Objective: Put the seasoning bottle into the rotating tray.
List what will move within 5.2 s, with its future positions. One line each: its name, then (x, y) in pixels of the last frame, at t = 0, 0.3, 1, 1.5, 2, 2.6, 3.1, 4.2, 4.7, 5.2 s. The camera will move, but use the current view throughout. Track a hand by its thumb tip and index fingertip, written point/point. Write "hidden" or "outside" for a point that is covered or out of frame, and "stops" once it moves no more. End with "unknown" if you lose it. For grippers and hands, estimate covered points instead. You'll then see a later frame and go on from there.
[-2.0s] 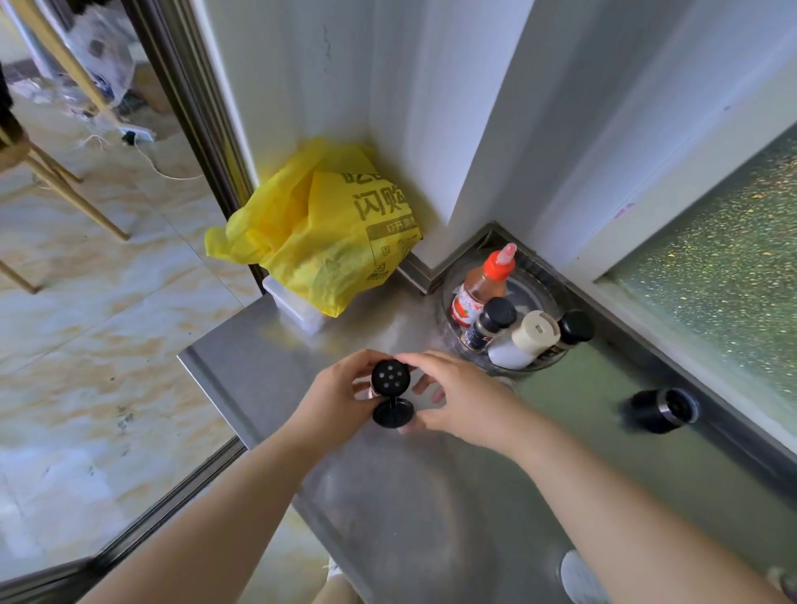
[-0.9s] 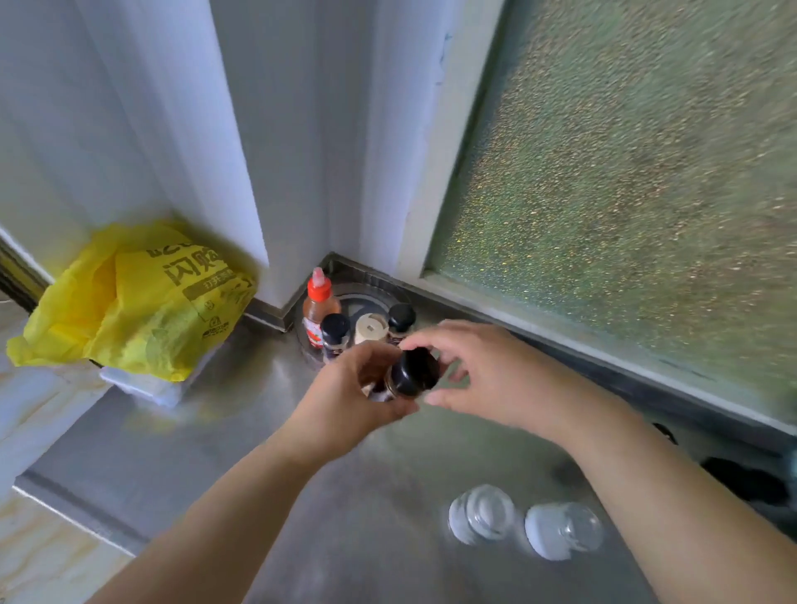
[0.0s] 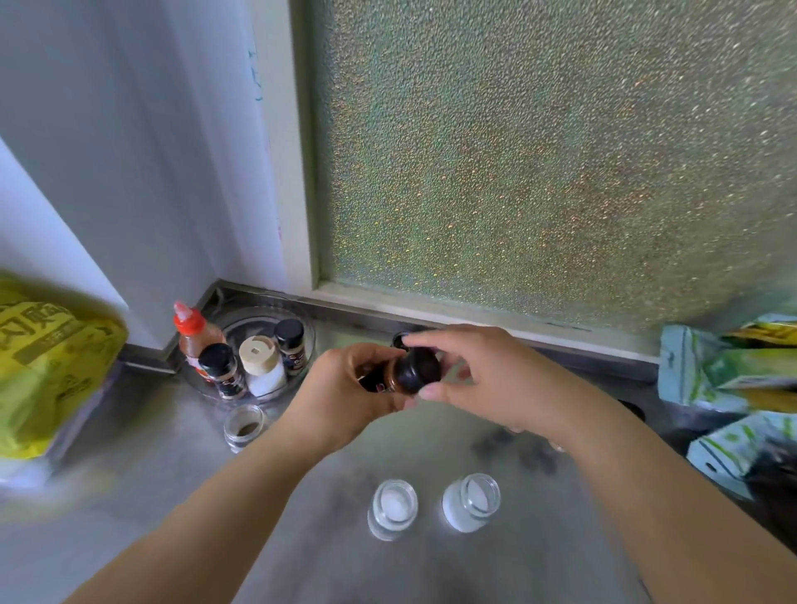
black-capped bottle of orange spice: (401, 372) (389, 366) (324, 329) (235, 282) (248, 322) stops
black grinder top with steel collar: (401, 340) (401, 340) (401, 340) (401, 340) (401, 340) (400, 353) (400, 360) (454, 441) (526, 459) (486, 487)
left hand: (417, 406)/(413, 361) (408, 399)/(405, 355) (344, 353)/(339, 316) (200, 298)/(202, 281) (200, 338)/(206, 317) (331, 391)/(338, 371) (330, 422)/(336, 399) (468, 457)/(433, 422) (483, 494)/(469, 452) (480, 525)/(463, 469)
right hand: (414, 390)/(399, 347) (396, 381)/(389, 335) (319, 340)/(314, 293) (233, 285)/(232, 262) (242, 327)/(242, 311) (398, 371)/(410, 326) (396, 365)/(408, 346) (443, 491)/(456, 428) (520, 490)/(522, 447) (495, 514)/(477, 468)

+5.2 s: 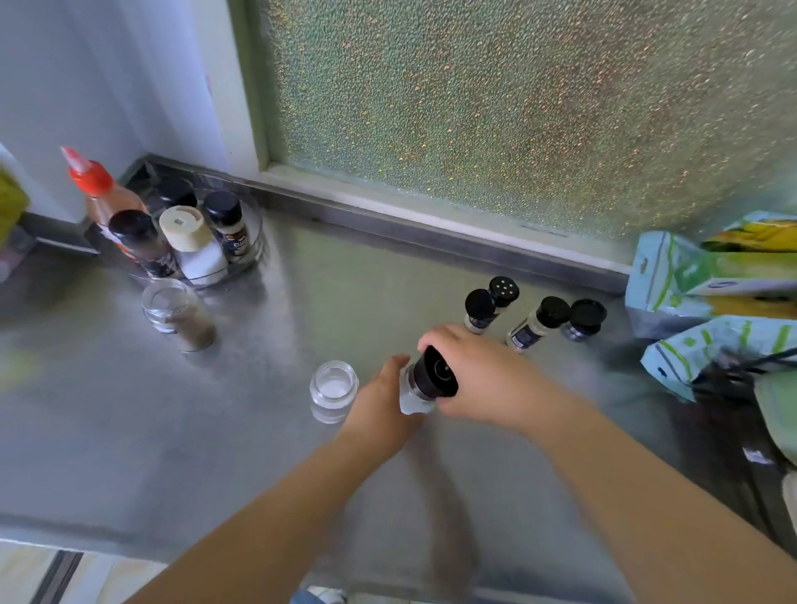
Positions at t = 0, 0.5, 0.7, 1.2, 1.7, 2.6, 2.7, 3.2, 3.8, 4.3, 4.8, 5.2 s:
black grinder top with steel collar: (432, 374) (500, 360) (534, 331) (534, 291) (487, 258) (303, 78) (279, 63) (229, 55) (201, 41) (195, 65) (149, 65) (79, 15)
glass grinder jar of salt: (412, 391) (445, 375) (460, 352) (440, 324) (412, 311) (298, 215) (281, 208) (237, 196) (212, 185) (193, 178) (132, 141) (64, 70)
left hand: (424, 409)/(411, 358) (462, 406)/(456, 342) (482, 384)/(477, 311) (473, 357)/(462, 282) (450, 341)/(436, 268) (331, 205)/(315, 157) (318, 192)/(302, 138) (267, 180)/(256, 146) (249, 181)/(233, 126) (218, 190)/(209, 135) (183, 159)/(166, 105) (49, 63)/(25, 5)
right hand: (436, 394)/(422, 352) (496, 388)/(480, 340) (511, 356)/(514, 321) (498, 292)/(497, 268) (486, 290)/(466, 181) (285, 170)/(320, 78) (243, 155)/(299, 81) (226, 147)/(227, 59) (181, 115)/(200, 69) (194, 139)/(182, 53) (139, 125)/(132, 54) (50, 54)/(71, 8)

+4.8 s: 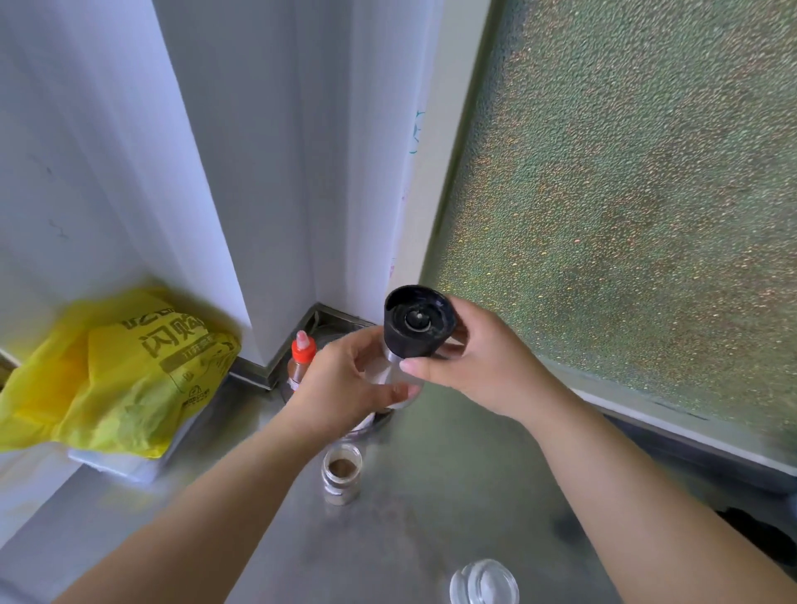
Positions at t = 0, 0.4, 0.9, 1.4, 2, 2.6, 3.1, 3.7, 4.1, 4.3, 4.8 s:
black grinder top with steel collar: (416, 323) (346, 256) (333, 321) (329, 326) stops
glass grinder jar of salt: (392, 376) (332, 297) (329, 349) hidden hidden hidden hidden (332, 359) stops
black-capped bottle of pale spice: (643, 513) (643, 513) (643, 513) (643, 513) (643, 513) (658, 511) (683, 518) (660, 505) (607, 480) (592, 453) (555, 434)
left hand: (423, 389)/(412, 340) (325, 295)/(317, 254) (279, 315)/(274, 279) (358, 381)/(360, 354) (640, 595)/(642, 559) (632, 545)/(640, 511) (670, 547)/(716, 502) (668, 492)/(667, 476) (627, 459)/(613, 444) (615, 508)/(594, 430) (558, 488)/(575, 432)
right hand: (404, 368)/(407, 316) (325, 287)/(339, 250) (321, 346)/(328, 332) (379, 360)/(377, 325) (673, 603)/(671, 568) (631, 521)/(644, 499) (661, 531)/(661, 491) (622, 519)/(639, 476) (577, 495)/(597, 449) (572, 474)/(592, 431) (579, 493)/(589, 392)

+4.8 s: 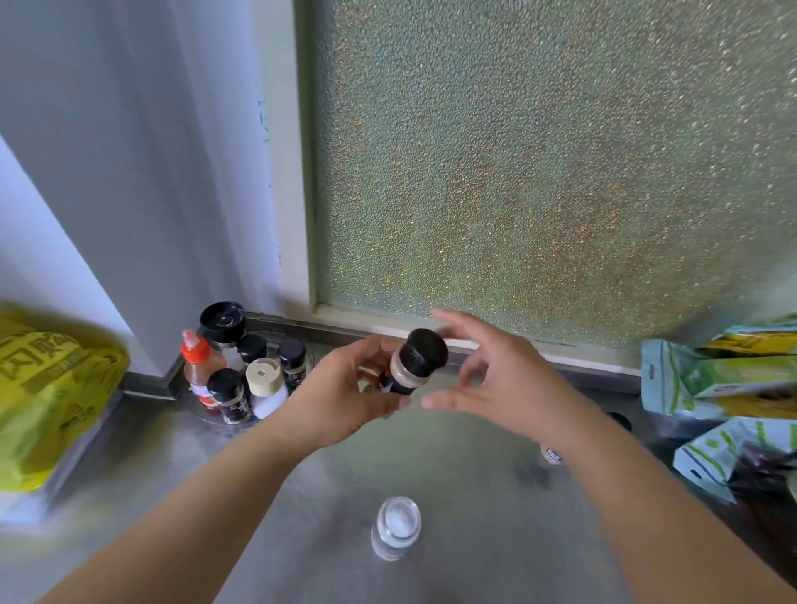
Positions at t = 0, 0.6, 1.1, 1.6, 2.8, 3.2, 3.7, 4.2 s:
black-capped bottle of pale spice: (410, 364) (386, 373) (367, 372) (336, 338) (277, 337) stops
black-capped bottle of beige spice: (552, 455) (552, 455) (552, 455) (552, 455) (552, 455) (552, 455) (552, 455) (561, 434)
left hand: (413, 405)/(420, 357) (384, 405)/(402, 354) (359, 398)/(377, 352) (331, 371)/(339, 338) (243, 316)/(243, 298) (428, 373)/(425, 360) (569, 444)/(566, 413) (599, 445)/(577, 398)
right hand: (418, 400)/(418, 318) (394, 384)/(398, 368) (367, 356)/(371, 348) (334, 342)/(321, 308) (276, 330)/(273, 304) (459, 387)/(461, 359) (609, 436)/(628, 438) (601, 426)/(600, 410)

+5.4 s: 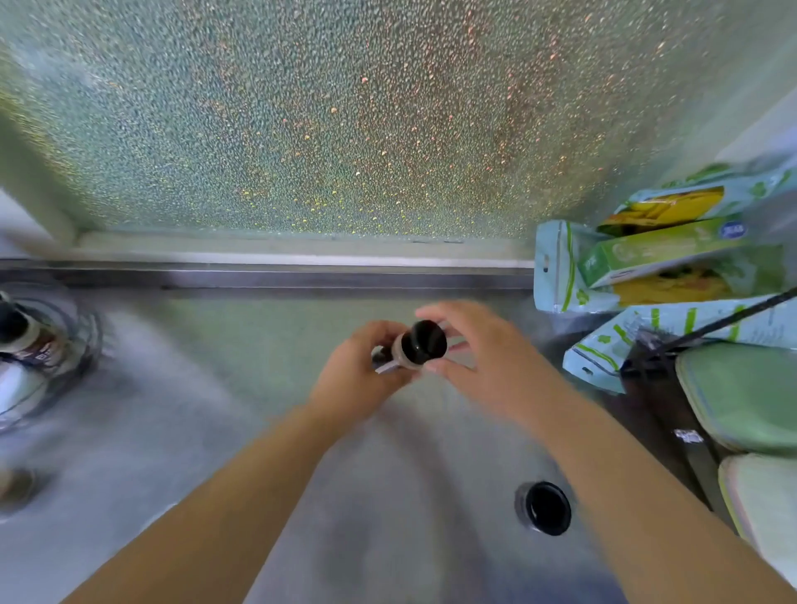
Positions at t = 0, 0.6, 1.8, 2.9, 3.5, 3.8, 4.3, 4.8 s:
black-capped bottle of beige spice: (410, 347) (235, 366) outside outside stops
glass jar of brown powder: (12, 486) (12, 486) (12, 486) (12, 486) outside (12, 474) (338, 437) (454, 499)
left hand: (415, 370)/(409, 339) (252, 404)/(257, 333) outside outside outside outside (336, 513)/(329, 425) (480, 559)/(487, 499)
right hand: (424, 362)/(411, 317) (238, 378)/(255, 363) outside outside outside (63, 417)/(64, 376) (424, 477)/(432, 436) (528, 527)/(553, 474)

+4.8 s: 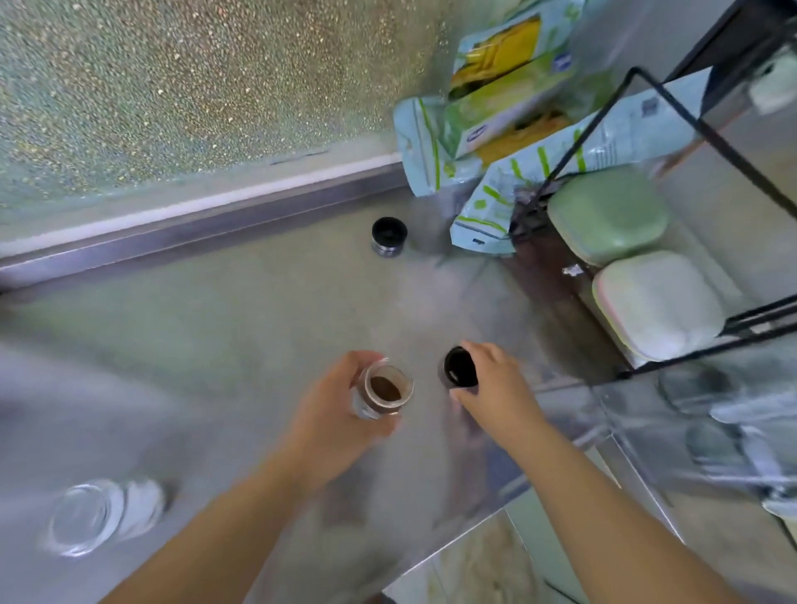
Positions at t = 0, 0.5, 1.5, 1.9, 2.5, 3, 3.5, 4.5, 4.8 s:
glass jar of brown powder: (381, 390) (348, 366) (25, 383) outside outside outside outside outside outside
round steel and black jar lid: (461, 367) (401, 348) (135, 317) (32, 355) outside outside outside outside outside
left hand: (397, 422)/(390, 371) (370, 397)/(360, 333) (164, 405)/(109, 286) (53, 445)/outside outside outside outside outside outside
right hand: (451, 388)/(463, 338) (393, 384)/(370, 314) (76, 403)/(51, 323) outside/(112, 381) outside outside outside outside outside

